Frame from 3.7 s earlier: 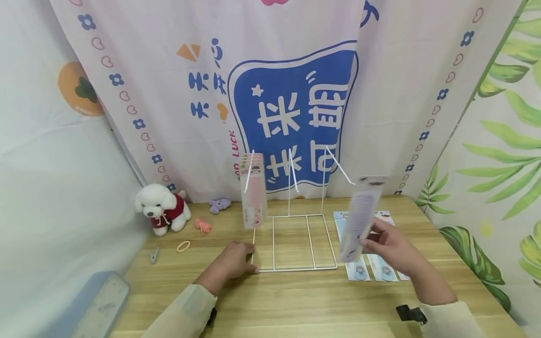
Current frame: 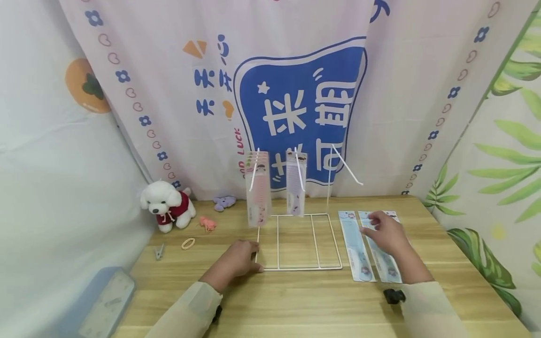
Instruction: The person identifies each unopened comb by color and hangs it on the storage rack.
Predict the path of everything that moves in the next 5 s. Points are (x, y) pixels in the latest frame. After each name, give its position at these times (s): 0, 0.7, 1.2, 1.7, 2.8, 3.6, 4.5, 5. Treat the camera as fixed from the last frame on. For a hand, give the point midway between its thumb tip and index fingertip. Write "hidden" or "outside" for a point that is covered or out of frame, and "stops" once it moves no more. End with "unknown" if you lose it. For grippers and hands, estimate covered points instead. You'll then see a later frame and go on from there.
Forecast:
packaged purple comb: (399, 229) (403, 245) (409, 242) (414, 239) (378, 223) (312, 234) (307, 222) (300, 199)
right hand: (357, 222) (401, 258) unknown

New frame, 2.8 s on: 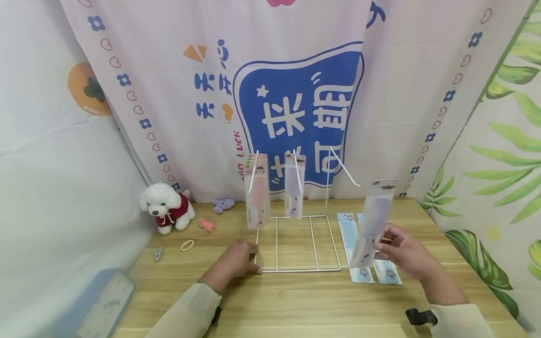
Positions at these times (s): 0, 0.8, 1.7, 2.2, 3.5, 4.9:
packaged purple comb: (374, 223) (310, 234) (306, 223) (299, 200) (294, 190) (294, 190)
packaged blue comb: (384, 266) (384, 266) (384, 266) (384, 266) (384, 266) (382, 248)
right hand: (366, 241) (316, 250) (310, 238) (301, 215) (306, 211) (384, 259)

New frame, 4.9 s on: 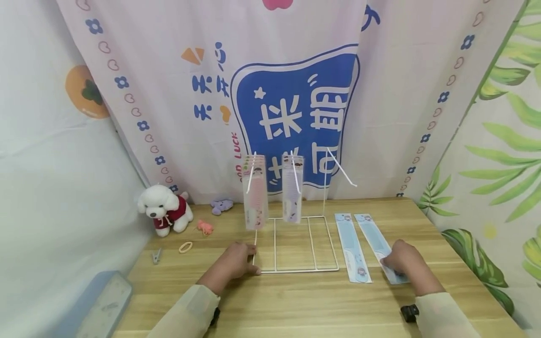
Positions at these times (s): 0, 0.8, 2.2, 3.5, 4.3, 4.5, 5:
packaged blue comb: (379, 247) (390, 220) (356, 224) (331, 192) (328, 185) stops
right hand: (381, 259) (390, 231) (353, 242) (332, 207) (325, 200) (325, 200) (332, 211)

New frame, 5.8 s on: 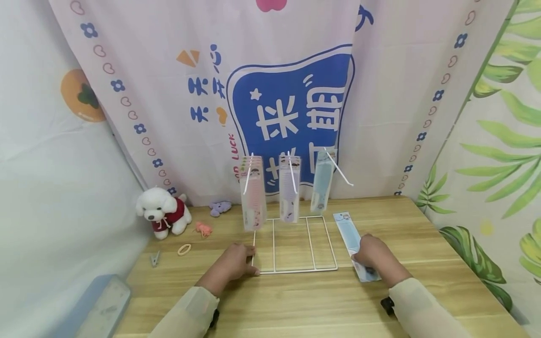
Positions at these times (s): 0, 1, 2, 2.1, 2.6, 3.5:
packaged blue comb: (354, 245) (390, 216) (353, 224) (353, 225) (343, 212) (331, 189)
right hand: (353, 249) (387, 229) (352, 239) (352, 239) (343, 225) (328, 203)

